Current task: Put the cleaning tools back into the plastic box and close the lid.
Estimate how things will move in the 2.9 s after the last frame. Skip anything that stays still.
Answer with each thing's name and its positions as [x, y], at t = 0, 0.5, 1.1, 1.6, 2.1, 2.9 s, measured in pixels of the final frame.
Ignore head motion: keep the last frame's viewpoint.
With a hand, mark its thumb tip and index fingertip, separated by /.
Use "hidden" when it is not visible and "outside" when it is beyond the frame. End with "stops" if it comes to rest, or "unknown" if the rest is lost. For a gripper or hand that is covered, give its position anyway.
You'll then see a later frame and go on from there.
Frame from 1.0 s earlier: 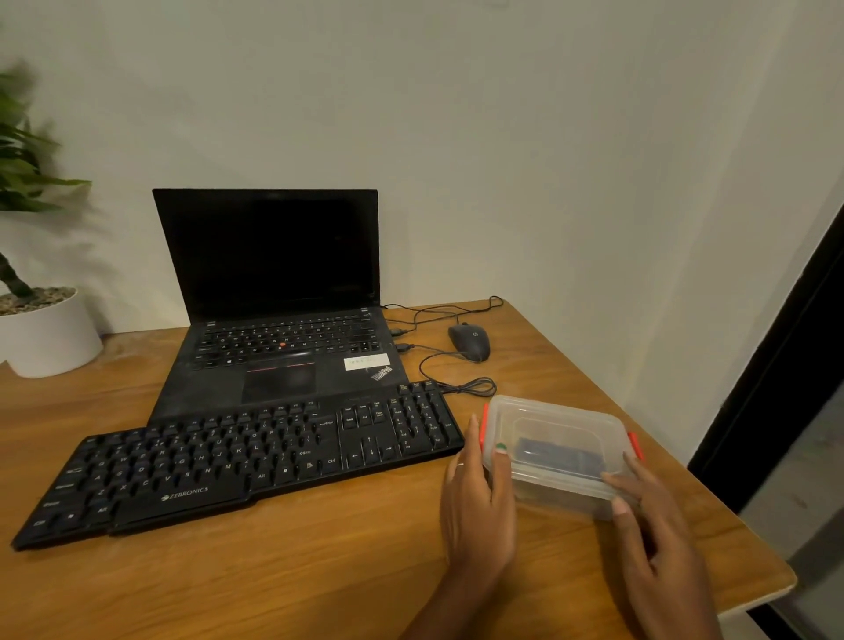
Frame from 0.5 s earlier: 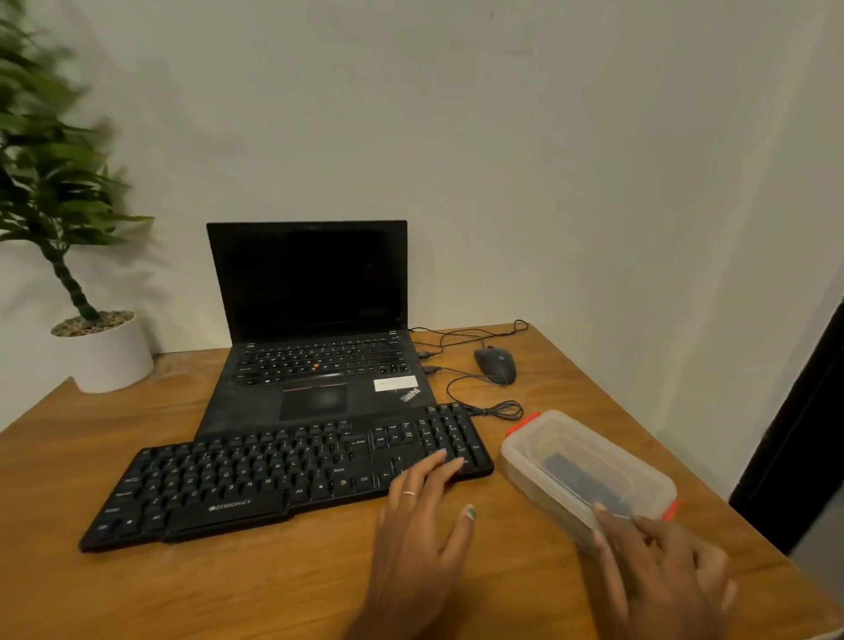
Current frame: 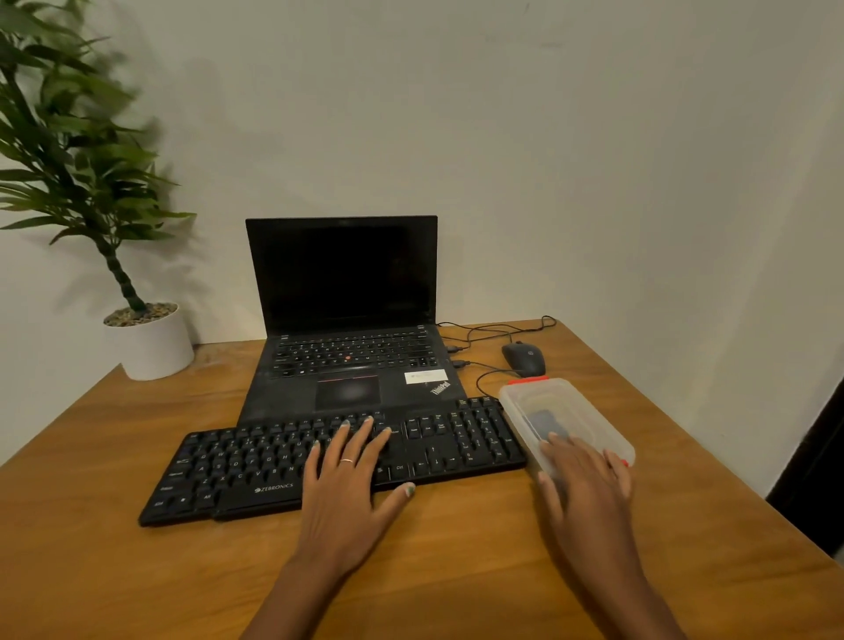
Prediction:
clear plastic box with red clips: [564, 425] [535, 417] [527, 413] [575, 472] [536, 424] [525, 417]
left hand: [417, 480]/[388, 420] [386, 487]/[370, 420] [385, 486]/[366, 425] [383, 484]/[365, 425] [382, 483]/[366, 428] [365, 471]/[357, 445]
right hand: [539, 482]/[538, 449] [512, 472]/[506, 439] [505, 459]/[503, 428] [590, 521]/[593, 491] [533, 475]/[524, 448] [472, 476]/[461, 452]

